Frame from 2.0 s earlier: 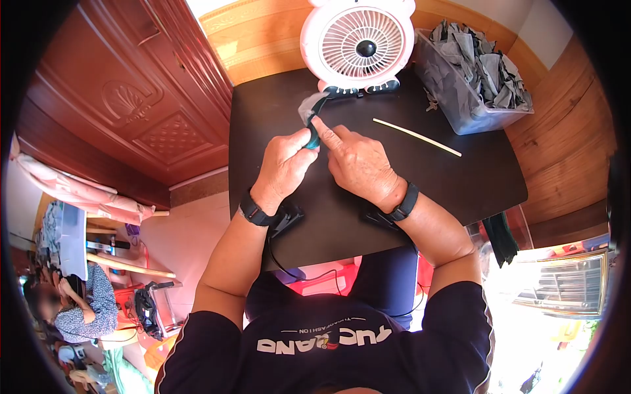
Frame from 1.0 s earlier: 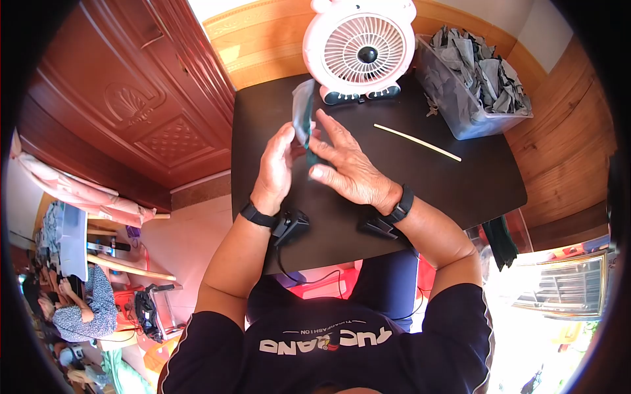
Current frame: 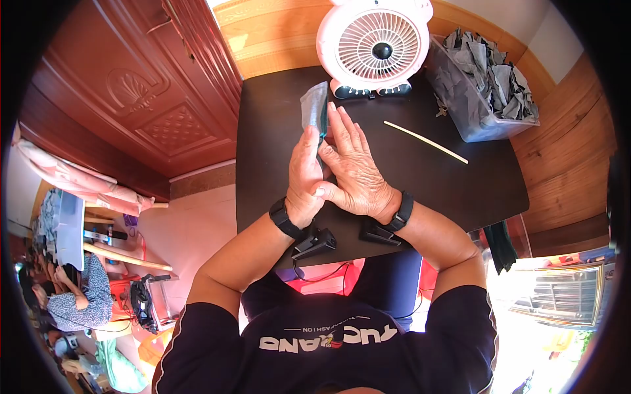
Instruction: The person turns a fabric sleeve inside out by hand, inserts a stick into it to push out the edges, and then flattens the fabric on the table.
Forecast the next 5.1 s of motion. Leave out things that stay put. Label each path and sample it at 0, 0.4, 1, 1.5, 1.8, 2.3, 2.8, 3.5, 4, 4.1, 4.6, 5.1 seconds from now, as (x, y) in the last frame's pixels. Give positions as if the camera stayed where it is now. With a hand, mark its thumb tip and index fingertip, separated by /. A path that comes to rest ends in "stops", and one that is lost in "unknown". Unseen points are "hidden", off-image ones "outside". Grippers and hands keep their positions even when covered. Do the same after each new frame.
teal and gray fabric sleeve: (317, 120) (324, 125) (316, 130) (339, 120) (331, 132) (329, 135) (345, 141) (340, 154) (343, 152) (346, 146) (347, 148) (350, 143)
left hand: (304, 128)/(334, 124) (318, 129)/(345, 125) (302, 128)/(327, 125) (304, 124)/(330, 133) (311, 122)/(332, 129) (321, 129)/(346, 138) (332, 136)/(339, 119) (333, 145)/(332, 142) (337, 147)/(333, 147) (337, 150)/(334, 151) (331, 144)/(341, 134) (329, 140)/(339, 134)
right hand: (310, 196)/(316, 136) (324, 167)/(324, 134) (310, 183)/(320, 143) (337, 142)/(331, 117) (321, 163)/(320, 129) (325, 167)/(316, 130) (340, 158)/(331, 131) (337, 172)/(323, 144) (342, 167)/(327, 142) (345, 157)/(332, 129) (345, 167)/(337, 152) (354, 154)/(341, 141)

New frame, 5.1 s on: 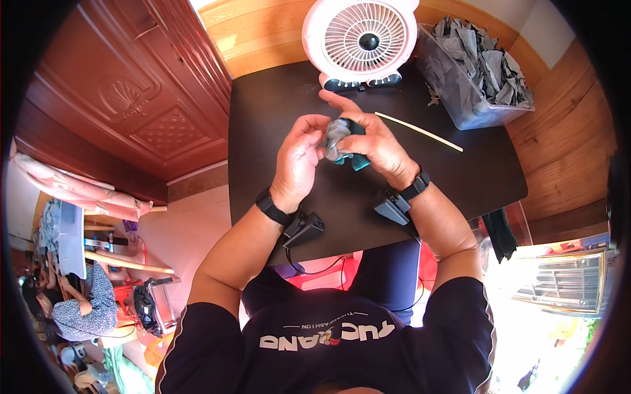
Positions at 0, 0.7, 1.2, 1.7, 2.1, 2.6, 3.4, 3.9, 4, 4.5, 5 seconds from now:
teal and gray fabric sleeve: (338, 135) (331, 149) (324, 154) (319, 152) (313, 164) (321, 153) (322, 146) (334, 146) (338, 140) (338, 140) (329, 146)
left hand: (317, 134)/(327, 127) (315, 146)/(327, 137) (310, 129)/(329, 131) (298, 118)/(329, 135) (298, 116)/(329, 137) (314, 141)/(321, 137) (315, 133)/(320, 135) (328, 138)/(327, 141) (334, 138)/(329, 137) (334, 142)/(323, 136) (319, 143)/(314, 136)
right hand: (343, 146)/(330, 133) (334, 166)/(315, 145) (326, 169)/(312, 146) (324, 164)/(321, 150) (315, 176)/(312, 159) (325, 161)/(324, 148) (326, 145)/(323, 139) (337, 134)/(340, 129) (339, 130)/(342, 124) (338, 131)/(338, 126) (332, 138)/(324, 131)

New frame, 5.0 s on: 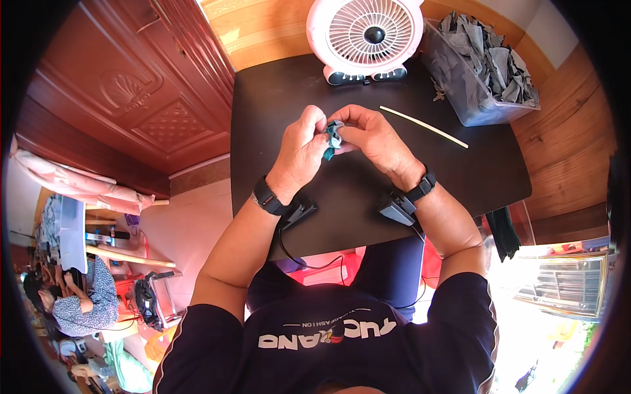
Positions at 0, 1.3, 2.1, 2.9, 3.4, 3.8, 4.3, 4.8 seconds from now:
teal and gray fabric sleeve: (333, 139) (322, 132) (331, 137) (326, 131) (310, 144) (318, 133) (292, 145) (306, 135)
left hand: (323, 135)/(319, 128) (319, 124)/(315, 122) (329, 129)/(327, 119) (315, 114)/(319, 127) (309, 116)/(313, 124) (305, 112)/(308, 122) (273, 105)/(285, 113) (282, 107)/(293, 115)
right hand: (337, 131)/(329, 124) (327, 133)/(326, 116) (341, 127)/(341, 120) (343, 125)/(351, 118) (324, 153)/(321, 127) (346, 133)/(337, 125) (319, 159)/(313, 136) (326, 137)/(326, 124)

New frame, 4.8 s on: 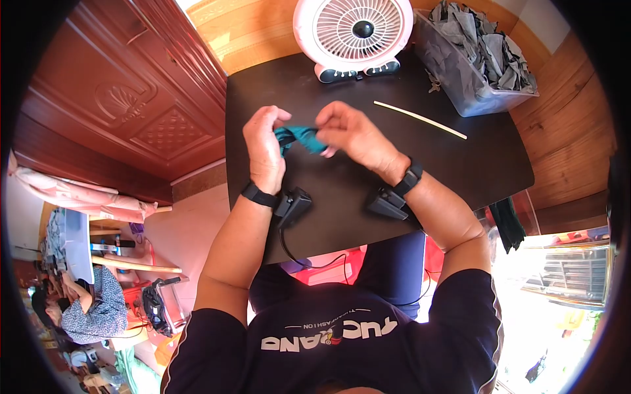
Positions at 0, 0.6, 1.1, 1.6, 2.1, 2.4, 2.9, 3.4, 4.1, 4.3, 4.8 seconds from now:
teal and gray fabric sleeve: (298, 136) (313, 122) (315, 129) (306, 140) (305, 135) (305, 135) (308, 135) (315, 131) (346, 111) (344, 113) (328, 154)
left hand: (272, 109)/(284, 117) (313, 120)/(315, 115) (316, 127)/(316, 127) (309, 132)/(314, 132) (304, 130)/(310, 130) (305, 131)/(310, 133) (304, 132)/(305, 136) (307, 132)/(306, 137) (321, 142)/(318, 152) (309, 143)/(306, 154) (334, 134)/(360, 153)
right hand: (319, 137)/(318, 124) (332, 106)/(330, 113) (324, 126)/(326, 121) (323, 129)/(326, 122) (334, 118)/(340, 118) (328, 122)/(325, 117) (351, 102)/(349, 100) (339, 108)/(342, 104) (366, 81)/(367, 77) (364, 85)/(364, 79) (337, 148)/(330, 136)

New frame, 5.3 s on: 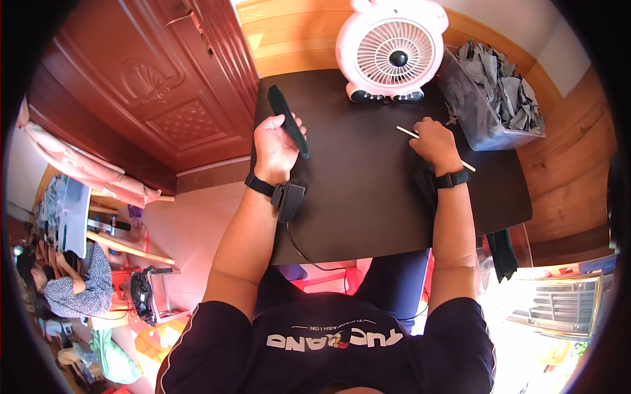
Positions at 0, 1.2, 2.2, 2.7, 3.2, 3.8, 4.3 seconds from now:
teal and gray fabric sleeve: (289, 122) (300, 121) (322, 128) (344, 148) (352, 149) (352, 146) (357, 151)
thin pale wooden stick: (436, 148) (390, 139) (376, 146) (386, 155) (386, 156) (391, 158) (394, 159)
left hand: (281, 113)/(290, 114) (297, 112)/(310, 106) (311, 110)/(332, 109) (335, 125)/(340, 130) (348, 141)/(343, 149) (348, 143)/(341, 146) (342, 139)/(343, 150)
right hand: (415, 139)/(419, 133) (381, 134)/(381, 131) (354, 144)/(355, 137) (356, 142)/(353, 148) (358, 144)/(358, 149) (360, 144)/(359, 149) (363, 146)/(368, 151)

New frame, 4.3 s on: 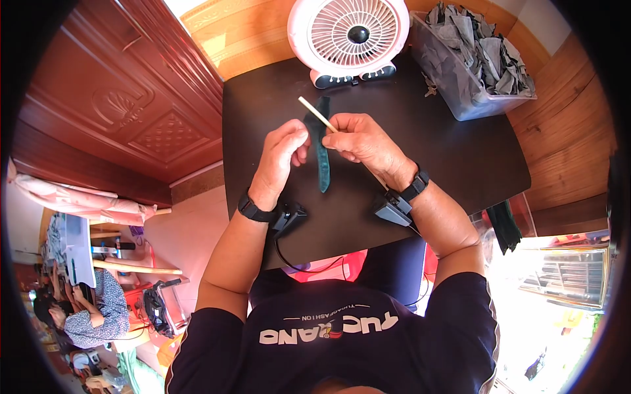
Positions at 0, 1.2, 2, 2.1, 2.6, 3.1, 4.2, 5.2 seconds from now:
teal and gray fabric sleeve: (320, 146) (278, 117) (282, 124) (286, 127) (307, 135) (289, 131) (273, 125) (265, 127)
thin pale wooden stick: (355, 153) (331, 145) (333, 141) (330, 142) (332, 141) (327, 140) (312, 138) (314, 135)
left hand: (303, 136)/(307, 146) (275, 121)/(277, 126) (266, 122)/(266, 97) (272, 124)/(279, 102) (305, 143)/(306, 144) (259, 124)/(262, 94) (247, 119)/(275, 105) (238, 120)/(249, 98)
right hand: (325, 141)/(331, 144) (319, 139)/(317, 141) (316, 140)/(312, 136) (313, 141)/(309, 136) (319, 142)/(317, 137) (318, 142)/(309, 128) (308, 143)/(309, 152) (311, 140)/(314, 139)

